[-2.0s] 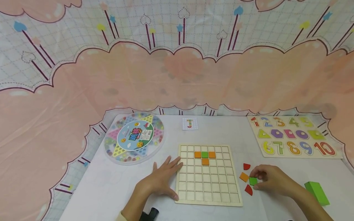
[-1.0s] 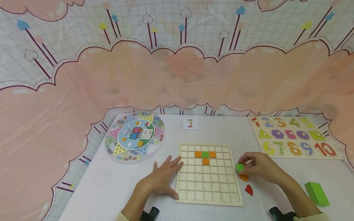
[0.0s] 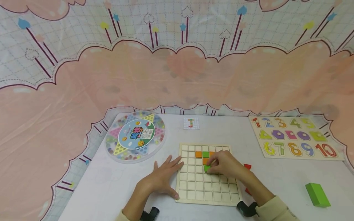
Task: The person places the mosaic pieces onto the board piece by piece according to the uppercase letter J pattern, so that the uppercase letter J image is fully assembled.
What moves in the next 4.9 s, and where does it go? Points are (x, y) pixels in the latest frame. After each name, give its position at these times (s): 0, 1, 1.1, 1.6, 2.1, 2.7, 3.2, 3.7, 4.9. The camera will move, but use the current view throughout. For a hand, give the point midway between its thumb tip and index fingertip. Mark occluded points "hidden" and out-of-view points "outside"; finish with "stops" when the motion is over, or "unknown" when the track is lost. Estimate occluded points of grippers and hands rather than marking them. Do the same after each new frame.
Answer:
orange square mosaic tile: (245, 177) (245, 177) (245, 177) (245, 177) (245, 177) (245, 177) (245, 177) (245, 179) (235, 169)
right hand: (203, 169) (203, 171) (203, 171) (204, 168) (228, 158) (239, 171) (239, 180) (238, 181) (229, 170)

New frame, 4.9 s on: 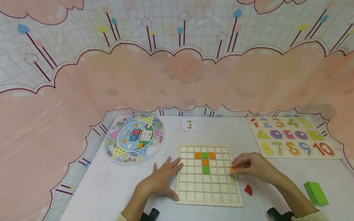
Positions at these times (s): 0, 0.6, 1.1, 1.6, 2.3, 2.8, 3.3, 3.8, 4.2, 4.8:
orange square mosaic tile: (233, 169) (213, 175) (207, 179) (206, 178) (208, 173) stops
red quarter-circle mosaic tile: (246, 166) (246, 166) (246, 166) (246, 166) (246, 166) (247, 166) (246, 164) (233, 162) (215, 171) (207, 180)
right hand: (228, 171) (209, 176) (204, 181) (203, 180) (225, 166) (238, 167) (238, 167) (225, 164) (210, 172) (203, 181)

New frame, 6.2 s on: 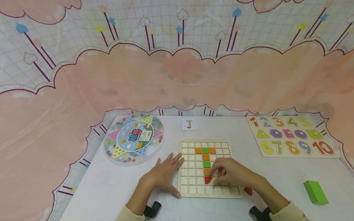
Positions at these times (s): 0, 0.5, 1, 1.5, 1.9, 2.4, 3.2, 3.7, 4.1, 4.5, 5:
red quarter-circle mosaic tile: (248, 191) (248, 191) (248, 191) (249, 191) (253, 185) (252, 173) (218, 167) (201, 177) stops
right hand: (207, 180) (231, 179) (242, 191) (242, 194) (247, 188) (244, 174) (212, 170) (197, 180) stops

